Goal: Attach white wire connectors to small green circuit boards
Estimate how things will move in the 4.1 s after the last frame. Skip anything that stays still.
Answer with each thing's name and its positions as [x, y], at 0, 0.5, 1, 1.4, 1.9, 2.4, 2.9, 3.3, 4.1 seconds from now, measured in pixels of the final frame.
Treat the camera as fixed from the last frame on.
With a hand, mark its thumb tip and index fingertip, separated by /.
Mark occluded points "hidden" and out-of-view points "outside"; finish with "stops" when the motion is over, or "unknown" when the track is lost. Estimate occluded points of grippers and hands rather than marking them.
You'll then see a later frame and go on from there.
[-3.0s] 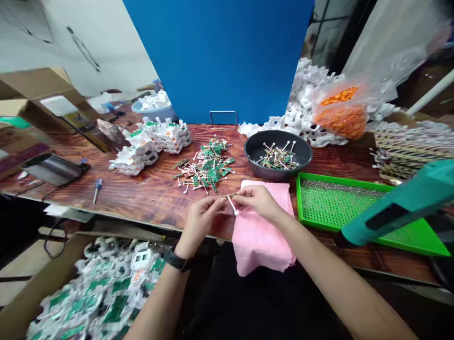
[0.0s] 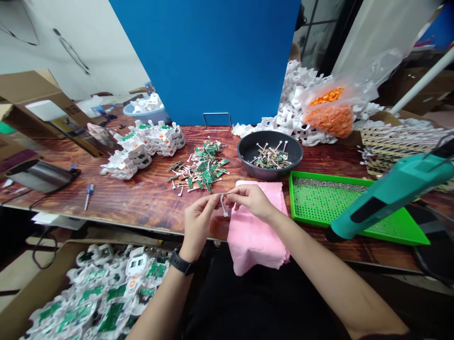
small green circuit board with white wire: hidden hidden hidden hidden [218, 189] [227, 198] [227, 200] [227, 200] hidden
left hand: [218, 198]/[222, 201] [218, 200]/[223, 199] [210, 196]/[208, 187] [217, 183]/[213, 174] [212, 188]/[212, 178] [222, 195]/[228, 196] [225, 201]/[227, 203] [223, 201]/[226, 206] [214, 184]/[208, 181]
right hand: [227, 197]/[226, 200] [227, 198]/[226, 201] [264, 162]/[251, 166] [239, 180]/[235, 183] [234, 186]/[230, 183] [228, 195]/[226, 194] [227, 199]/[225, 196] [227, 200]/[224, 196] [245, 180]/[239, 175]

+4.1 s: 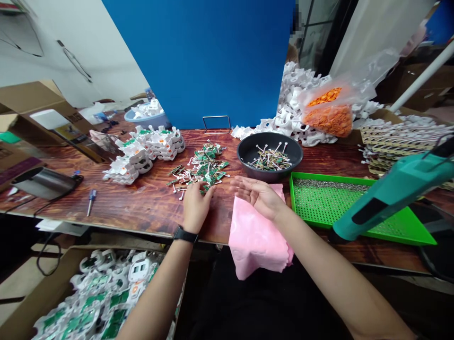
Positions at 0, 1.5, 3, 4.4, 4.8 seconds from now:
left hand: [215, 187]/[209, 185] [229, 207]/[216, 189] [208, 200]/[195, 185] [222, 204]/[225, 210] [233, 191]/[235, 185]
right hand: [245, 182]/[239, 178] [231, 195]/[233, 195] [234, 192]/[234, 192] [228, 196]/[229, 203] [250, 177]/[244, 171]

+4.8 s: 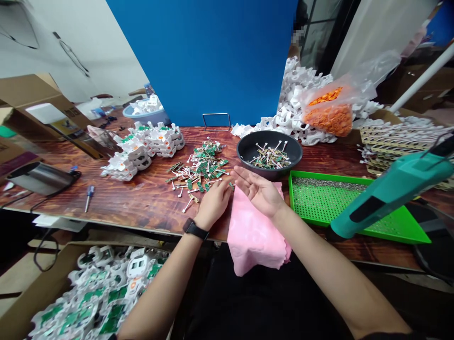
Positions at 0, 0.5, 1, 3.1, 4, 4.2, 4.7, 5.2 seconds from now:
small green circuit board with white wire: [191, 201] [191, 201] [191, 201] hidden [221, 202] [222, 204] [222, 204] hidden
left hand: [232, 189]/[234, 183] [225, 197]/[225, 190] [228, 203]/[227, 200] [200, 210]/[201, 208] [214, 203]/[219, 210] [215, 204]/[220, 210] [216, 204]/[221, 208] [210, 191]/[205, 197]
right hand: [250, 175]/[243, 169] [238, 184]/[237, 179] [233, 188]/[230, 190] [231, 209]/[226, 195] [221, 197]/[221, 205] [221, 199]/[224, 206] [221, 199]/[225, 206] [237, 178]/[232, 181]

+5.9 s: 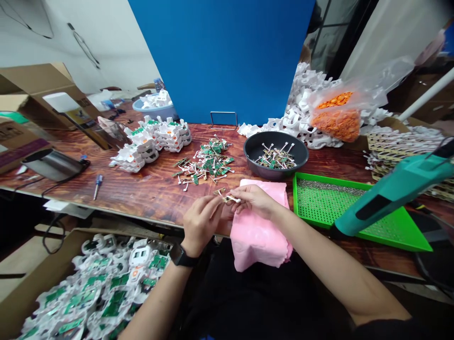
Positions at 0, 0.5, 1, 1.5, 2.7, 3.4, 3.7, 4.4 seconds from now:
small green circuit board with white wire: [220, 192] [220, 192] [220, 192] [224, 193] [239, 182] hidden hidden hidden
small green circuit board with white wire: hidden hidden hidden hidden hidden hidden [224, 194] [231, 204]
left hand: [221, 208]/[221, 197] [223, 202]/[224, 209] [224, 197]/[224, 198] [221, 195]/[221, 194] [217, 195]/[219, 195] [215, 183]/[212, 188] [221, 200]/[220, 202] [229, 208]/[230, 212]
right hand: [229, 193]/[226, 198] [226, 200]/[223, 197] [233, 189]/[230, 187] [236, 182]/[234, 184] [244, 176]/[240, 177] [246, 177]/[241, 177] [234, 185]/[231, 181] [229, 195]/[229, 200]

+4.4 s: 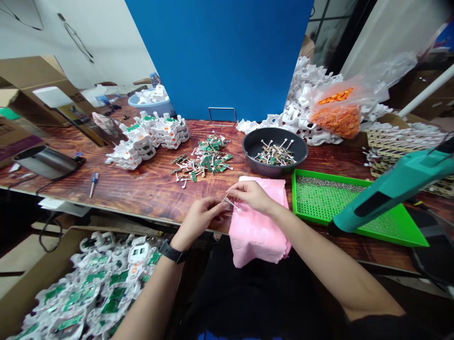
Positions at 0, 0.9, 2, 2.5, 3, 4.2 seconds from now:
small green circuit board with white wire: hidden hidden [217, 184] [224, 194] [228, 197] [244, 173]
left hand: [228, 205]/[229, 210] [216, 186]/[214, 183] [212, 192]/[214, 190] [218, 203]/[222, 199] [225, 194]/[226, 202] [233, 187]/[235, 183]
right hand: [228, 192]/[227, 197] [251, 166]/[245, 163] [298, 190]/[278, 206] [226, 186]/[228, 195] [229, 190]/[228, 194] [245, 178]/[242, 180]

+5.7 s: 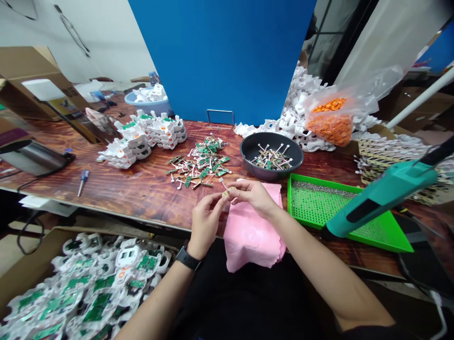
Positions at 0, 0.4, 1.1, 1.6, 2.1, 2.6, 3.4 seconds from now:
small green circuit board with white wire: hidden hidden hidden [215, 184] [231, 197] [230, 197] [227, 190]
left hand: [227, 200]/[227, 196] [223, 200]/[224, 198] [216, 191]/[210, 179] [213, 192]/[215, 188] [223, 206]/[224, 197] [224, 200]/[223, 210] [223, 198]/[226, 200]
right hand: [231, 191]/[226, 186] [229, 191]/[225, 189] [250, 170]/[246, 165] [234, 184]/[232, 182] [229, 189]/[233, 199] [228, 190]/[231, 197] [234, 183]/[233, 187]

